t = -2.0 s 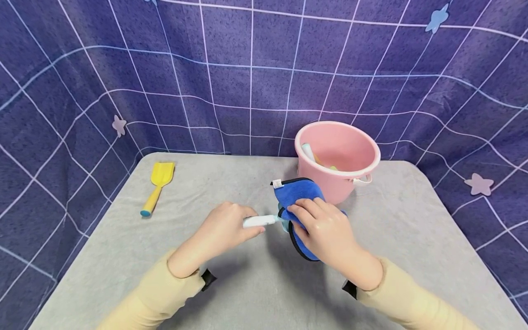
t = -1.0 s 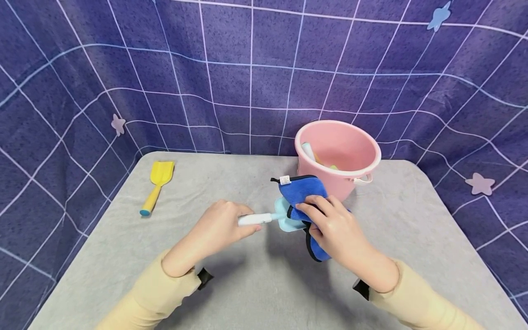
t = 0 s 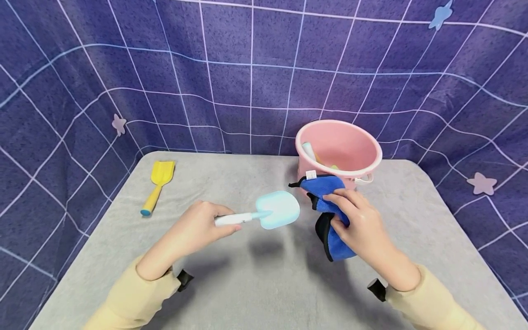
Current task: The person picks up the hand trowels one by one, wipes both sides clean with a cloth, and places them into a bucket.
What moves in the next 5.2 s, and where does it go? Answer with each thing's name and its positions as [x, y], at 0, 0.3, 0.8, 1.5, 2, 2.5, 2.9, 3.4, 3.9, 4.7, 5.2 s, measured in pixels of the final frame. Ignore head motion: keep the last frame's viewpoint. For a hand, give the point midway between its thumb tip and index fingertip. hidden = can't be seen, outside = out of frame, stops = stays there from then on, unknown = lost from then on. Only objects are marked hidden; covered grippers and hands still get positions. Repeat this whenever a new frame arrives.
light blue trowel with white handle: [254, 215] [253, 216] [266, 212] [276, 213] [272, 214] [277, 214] [278, 214] [272, 215] [269, 217] [252, 212] [249, 200]
blue and gray cloth: [330, 213] [330, 208] [321, 207] [302, 211] [299, 214] [302, 215] [305, 216] [312, 218] [319, 223] [328, 232] [327, 228]
left hand: [233, 226] [231, 227] [243, 223] [256, 222] [256, 221] [258, 221] [257, 222] [251, 223] [247, 224] [228, 221] [224, 212]
right hand: [326, 205] [331, 198] [323, 192] [296, 200] [288, 206] [295, 205] [301, 204] [311, 205] [317, 206] [326, 210] [323, 204]

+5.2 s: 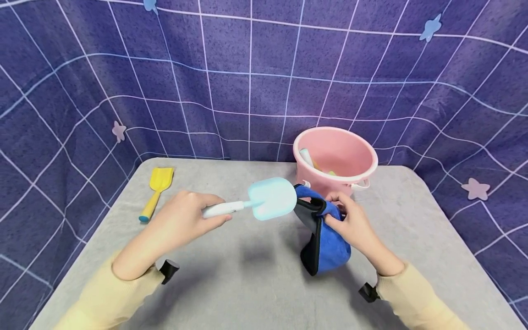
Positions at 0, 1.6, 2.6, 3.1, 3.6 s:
light blue trowel with white handle: [248, 204] [292, 195] [297, 202] [289, 204] [285, 207]
blue and gray cloth: [324, 232] hidden hidden hidden [341, 214]
left hand: [223, 216] [266, 206] [270, 217] [261, 219] [257, 221]

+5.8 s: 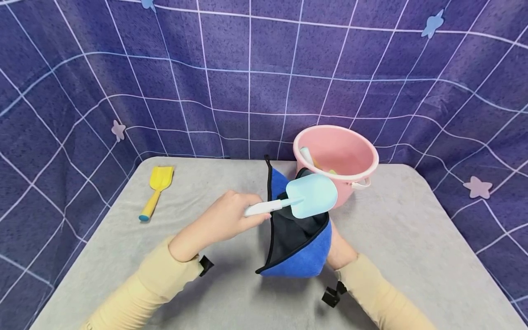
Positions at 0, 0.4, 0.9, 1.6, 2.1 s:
right hand: [348, 251] [349, 269] [351, 266] [358, 268] unknown

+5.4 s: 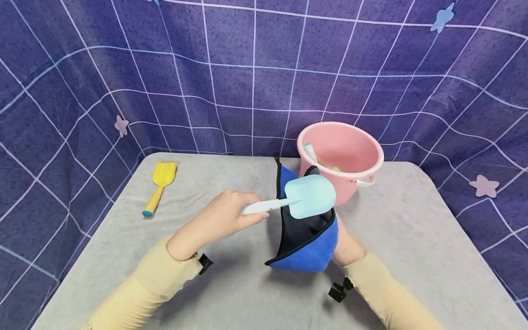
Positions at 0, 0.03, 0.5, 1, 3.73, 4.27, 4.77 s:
light blue trowel with white handle: [285, 203] [285, 203] [287, 203] [287, 205] [265, 210] [256, 212] [255, 206]
blue and gray cloth: hidden hidden [295, 229] [294, 229] [334, 219] [339, 220] [344, 221]
left hand: [256, 216] [256, 216] [259, 217] [260, 218] [239, 225] [231, 226] [229, 217]

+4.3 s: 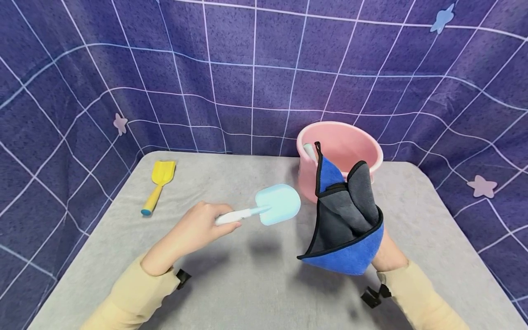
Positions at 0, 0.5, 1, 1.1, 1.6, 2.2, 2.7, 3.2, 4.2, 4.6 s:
light blue trowel with white handle: [256, 211] [255, 205] [266, 179] [270, 174] [292, 147] [307, 127] [315, 127] [323, 143] [325, 160] [318, 153]
blue and gray cloth: [338, 220] [343, 221] [350, 223] [349, 223] [346, 221] [341, 226] [340, 228] stops
left hand: [230, 226] [229, 216] [235, 191] [238, 186] [256, 157] [276, 136] [291, 131] [303, 141] [316, 157] [317, 159]

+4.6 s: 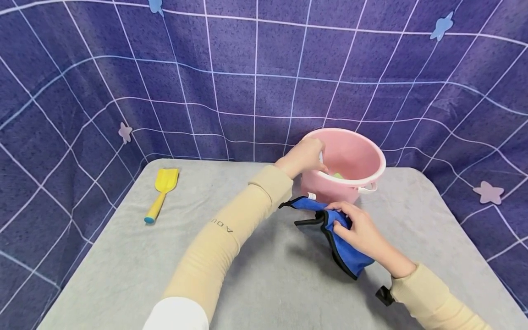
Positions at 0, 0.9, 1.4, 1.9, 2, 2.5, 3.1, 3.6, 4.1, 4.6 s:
left hand: [319, 166] [317, 166] [310, 160] [297, 168] [291, 169] [246, 178] [187, 195] [163, 203] [154, 208] [150, 206]
right hand: [327, 216] [330, 215] [330, 215] [332, 213] [332, 213] [330, 215] [329, 220] [332, 223] stops

